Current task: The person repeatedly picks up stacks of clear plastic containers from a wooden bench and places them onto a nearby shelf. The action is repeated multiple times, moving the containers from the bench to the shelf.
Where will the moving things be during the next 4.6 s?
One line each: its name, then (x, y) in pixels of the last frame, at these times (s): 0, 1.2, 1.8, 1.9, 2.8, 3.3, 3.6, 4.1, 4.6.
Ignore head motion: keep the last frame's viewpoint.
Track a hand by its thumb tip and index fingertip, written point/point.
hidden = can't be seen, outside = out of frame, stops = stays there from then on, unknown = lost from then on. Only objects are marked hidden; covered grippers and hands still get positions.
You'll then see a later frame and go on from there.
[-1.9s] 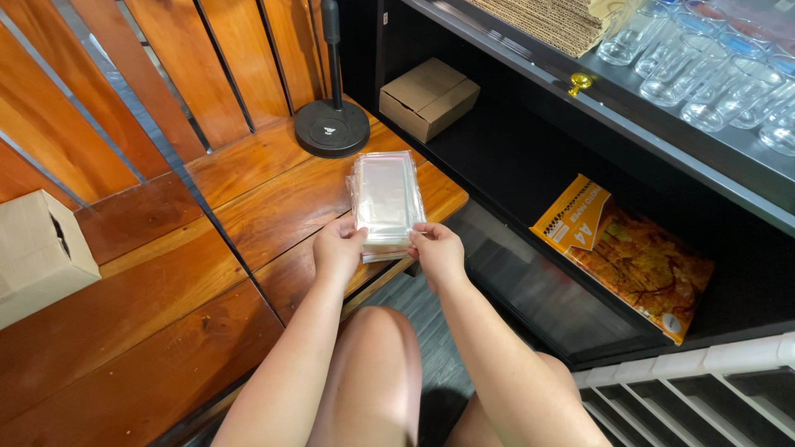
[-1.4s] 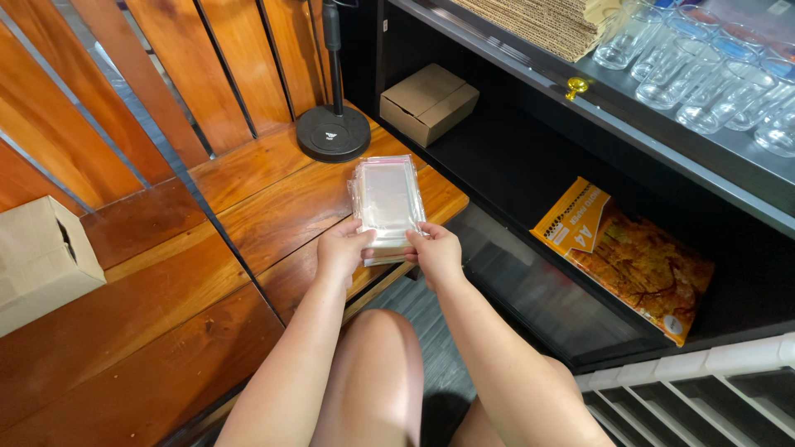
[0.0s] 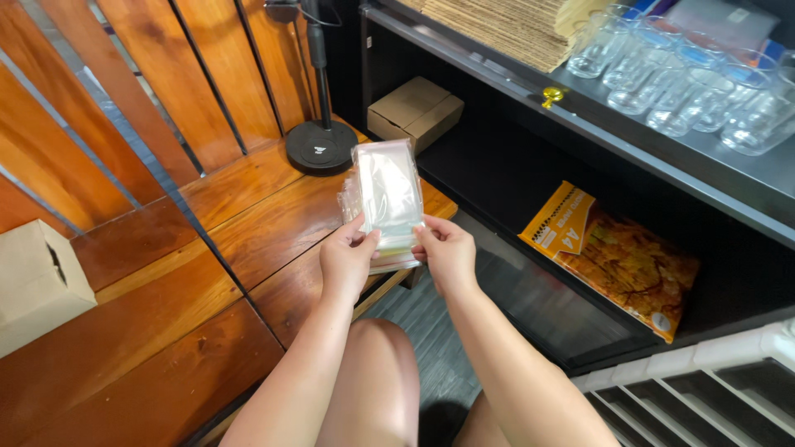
pack of clear plastic bags: (389, 192) outside outside outside outside outside stops
left hand: (376, 233)/(360, 215) outside outside outside outside (745, 218)/(747, 187) (511, 217)/(508, 202) (353, 241)/(351, 235) (361, 246)/(352, 235)
right hand: (418, 227)/(424, 217) outside outside outside outside outside (623, 198)/(631, 173) (431, 235)/(434, 219) (397, 253)/(403, 237)

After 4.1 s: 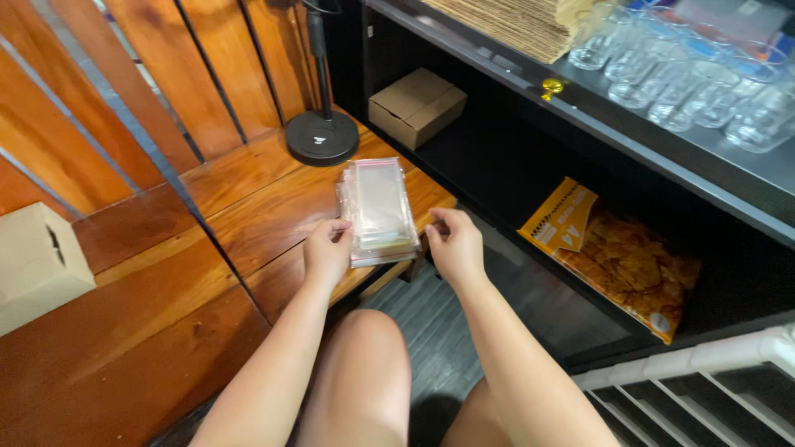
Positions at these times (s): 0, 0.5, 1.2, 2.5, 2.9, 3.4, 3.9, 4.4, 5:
pack of clear plastic bags with pink strip: (379, 202) (378, 200) (376, 201) (374, 207) (374, 207) (374, 206) (377, 205) (393, 185) (662, 94)
left hand: (351, 231)/(349, 225) (360, 237)/(351, 226) (360, 235)/(353, 232) (367, 240)/(360, 224) (368, 241)/(362, 226) (369, 241)/(363, 225) (364, 232)/(350, 218) (384, 228)/(367, 203) (595, 180)/(597, 122)
right hand: (429, 227)/(433, 211) (394, 244)/(401, 228) (391, 240)/(403, 226) (394, 240)/(395, 227) (394, 240)/(394, 228) (394, 239)/(394, 227) (399, 236)/(407, 225) (425, 230)/(429, 209) (684, 199)/(712, 161)

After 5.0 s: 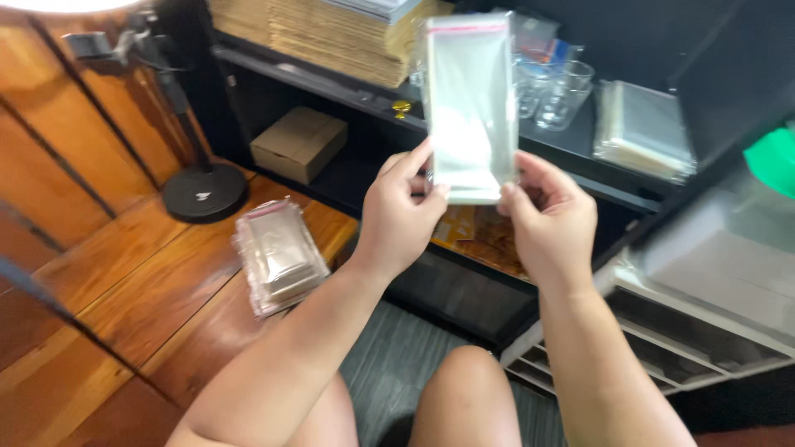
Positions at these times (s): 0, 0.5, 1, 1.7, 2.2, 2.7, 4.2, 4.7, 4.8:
pack of clear plastic bags with pink strip: (471, 109) (656, 83) (671, 85) (651, 113) (646, 118) stops
left hand: (440, 187)/(429, 139) (619, 151)/(619, 104) (634, 140)/(636, 108) (631, 143)/(626, 123) (609, 171)/(608, 143) (368, 216)/(368, 208) (261, 280)/(251, 277) (270, 278)/(255, 274) (272, 281)/(256, 275)
right hand: (509, 187)/(518, 154) (680, 147)/(695, 117) (686, 139)/(674, 139) (673, 158)/(668, 165) (635, 152)/(646, 132) (402, 222)/(404, 214) (305, 264)/(319, 259) stops

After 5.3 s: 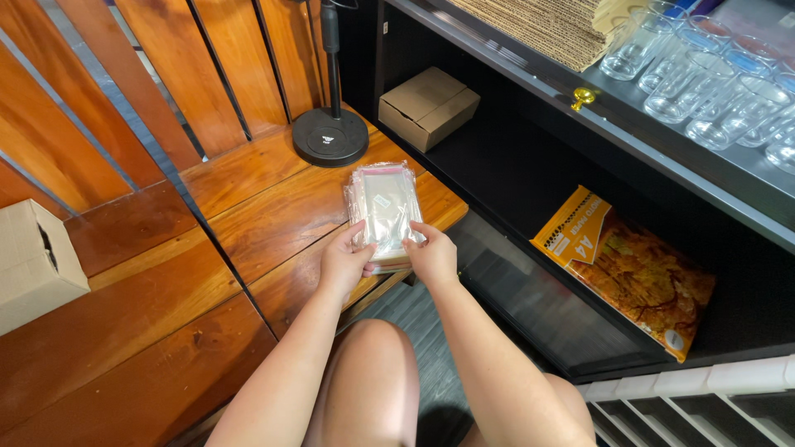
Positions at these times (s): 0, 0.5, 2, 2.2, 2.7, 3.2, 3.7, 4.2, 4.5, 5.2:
pack of clear plastic bags with white label: (386, 215) (388, 214) (571, 118) (709, 106) outside outside outside outside outside outside
left hand: (375, 246)/(360, 221) (377, 245)/(360, 223) (570, 210)/(545, 148) (706, 224)/(682, 131) outside outside outside outside outside (418, 219)/(414, 207)
right hand: (402, 242)/(411, 226) (405, 242)/(420, 225) (638, 189)/(648, 171) (785, 196)/outside outside outside outside outside outside (502, 240)/(495, 232)

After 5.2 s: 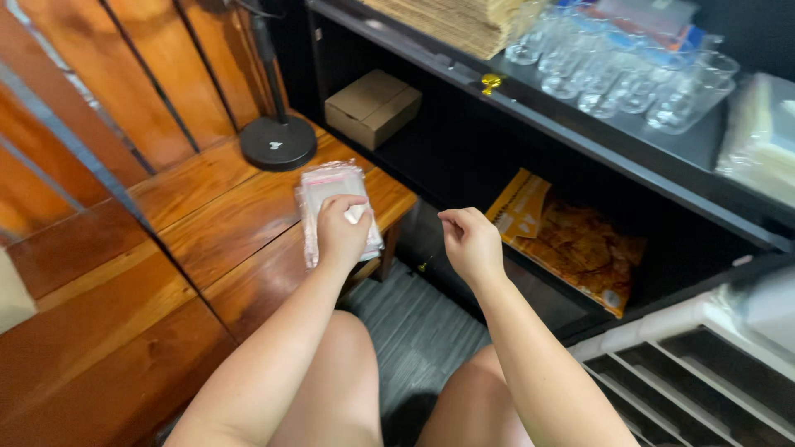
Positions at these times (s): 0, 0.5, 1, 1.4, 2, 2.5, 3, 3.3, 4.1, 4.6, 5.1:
pack of clear plastic bags with pink strip: (333, 202) (332, 209) (333, 212) (331, 216) (330, 217) (328, 216) (329, 213) (323, 206) (411, 148) (632, 82) outside
left hand: (368, 212)/(363, 201) (323, 239)/(311, 223) (320, 231)/(311, 228) (313, 237)/(308, 235) (316, 236)/(312, 234) (317, 238)/(312, 234) (315, 239)/(312, 234) (308, 237)/(305, 231) (387, 198)/(381, 186) (590, 144)/(584, 118) (763, 120)/(763, 97)
right hand: (447, 224)/(440, 217) (359, 245)/(362, 229) (356, 250)/(367, 228) (358, 258)/(360, 234) (357, 261)/(357, 236) (356, 263)/(357, 237) (357, 264)/(359, 237) (352, 250)/(354, 233) (434, 213)/(436, 197) (631, 183)/(657, 160) outside

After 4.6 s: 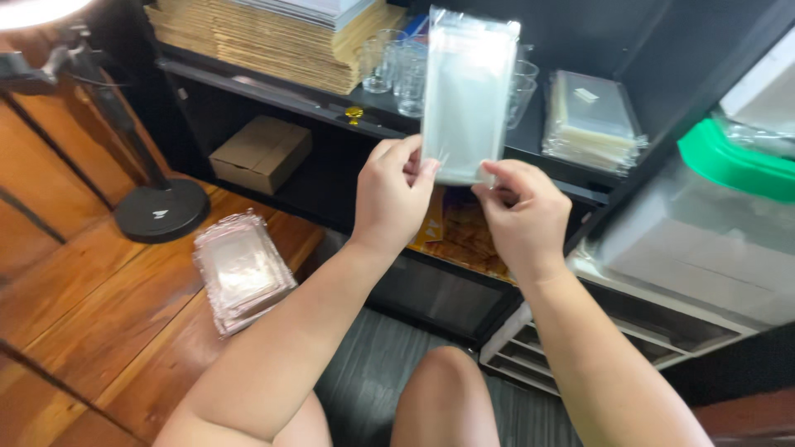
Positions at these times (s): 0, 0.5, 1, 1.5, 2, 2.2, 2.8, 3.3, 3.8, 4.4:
pack of clear plastic bags with pink strip: (467, 99) (587, 65) (582, 105) (581, 109) (583, 112) (583, 112) (583, 112) hidden hidden hidden
pack of clear plastic bags with pink strip: (241, 267) (241, 267) (241, 267) (241, 267) (241, 267) (241, 267) (241, 267) (237, 271) (239, 270) (227, 277)
left hand: (433, 162)/(423, 141) (556, 117)/(551, 99) (573, 108)/(576, 105) (575, 122)/(569, 116) (550, 164)/(545, 129) (481, 190)/(480, 167) (228, 292)/(225, 286) (221, 303)/(211, 295) (223, 294)/(216, 294) (210, 296)/(203, 299)
right hand: (478, 186)/(488, 165) (606, 137)/(617, 118) (623, 138)/(613, 135) (619, 141)/(614, 148) (572, 141)/(592, 126) (484, 167)/(489, 153) (299, 267)/(295, 257) (265, 302)/(268, 276) (272, 307)/(270, 281) (266, 307)/(257, 287)

